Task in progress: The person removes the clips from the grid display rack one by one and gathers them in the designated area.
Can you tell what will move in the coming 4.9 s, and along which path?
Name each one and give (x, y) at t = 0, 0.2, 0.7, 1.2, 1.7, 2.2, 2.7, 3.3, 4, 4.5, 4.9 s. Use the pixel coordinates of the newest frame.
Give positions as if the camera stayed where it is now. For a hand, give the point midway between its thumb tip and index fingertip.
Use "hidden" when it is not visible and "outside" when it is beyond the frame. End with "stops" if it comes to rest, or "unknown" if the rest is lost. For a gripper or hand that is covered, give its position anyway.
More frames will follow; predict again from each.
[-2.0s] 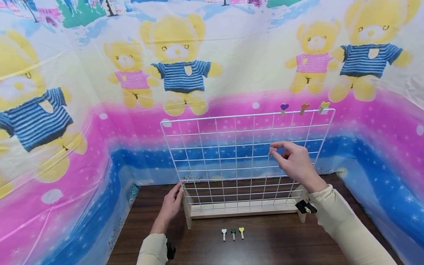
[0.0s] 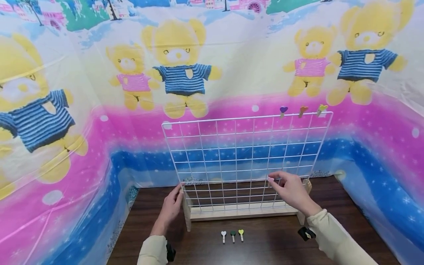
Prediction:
pink heart clip: (270, 181) (267, 185) (263, 198) (258, 216) (254, 230) (253, 234) stops
right hand: (261, 176) (259, 180) (254, 193) (249, 211) (247, 223) (245, 227) (244, 227) (244, 227) (248, 215) (254, 197) (258, 183)

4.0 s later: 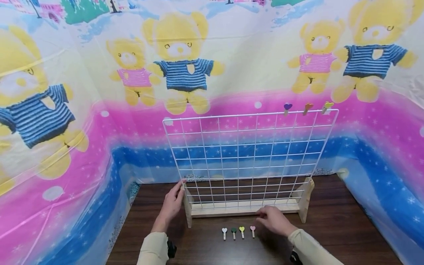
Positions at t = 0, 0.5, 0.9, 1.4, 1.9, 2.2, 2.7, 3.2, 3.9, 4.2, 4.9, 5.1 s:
purple heart clip: (288, 108) (288, 108) (288, 108) (288, 108) (288, 108) (288, 108) (288, 108) (287, 109) (286, 110) (285, 111) (281, 136) (279, 146)
right hand: (250, 213) (255, 195) (260, 181) (266, 162) (271, 145) (277, 128) (278, 106) (277, 106) (276, 108) (276, 110) (272, 135) (271, 144)

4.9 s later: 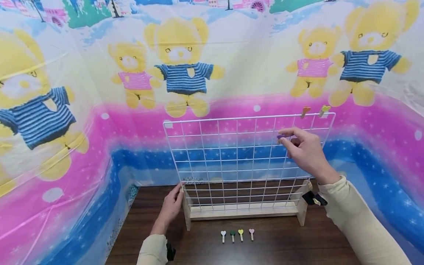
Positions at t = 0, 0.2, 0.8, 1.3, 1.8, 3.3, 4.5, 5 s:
purple heart clip: (280, 138) (278, 148) (273, 172) (269, 195) (269, 211) (266, 231) stops
right hand: (271, 137) (269, 146) (264, 169) (260, 190) (260, 205) (257, 225) (256, 225) (260, 218)

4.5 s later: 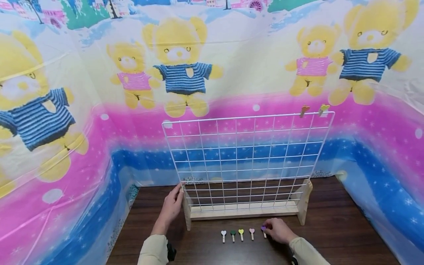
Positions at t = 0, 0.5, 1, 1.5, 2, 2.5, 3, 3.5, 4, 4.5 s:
right hand: (256, 225) (260, 218) (264, 201) (271, 180) (281, 156) (289, 130) (296, 108) (293, 108) stops

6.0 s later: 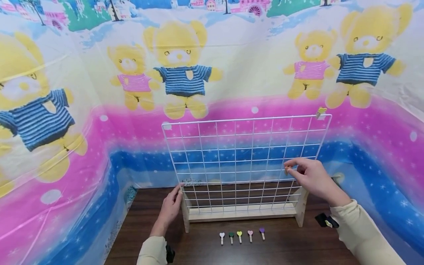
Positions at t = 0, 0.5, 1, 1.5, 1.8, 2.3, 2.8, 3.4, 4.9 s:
orange heart clip: (287, 169) (285, 180) (283, 194) (282, 209) (281, 218) (278, 225) (275, 231) stops
right hand: (277, 166) (274, 177) (273, 190) (272, 205) (271, 212) (268, 218) (265, 223) stops

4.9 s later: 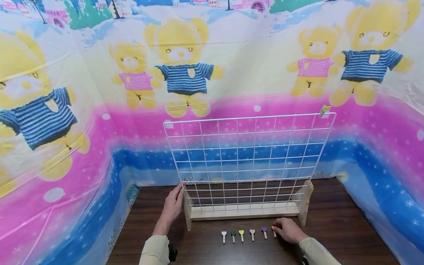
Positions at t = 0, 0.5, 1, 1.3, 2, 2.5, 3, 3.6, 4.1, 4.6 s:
right hand: (266, 224) (269, 218) (273, 202) (279, 191) (294, 164) (308, 141) (320, 116) (313, 110) stops

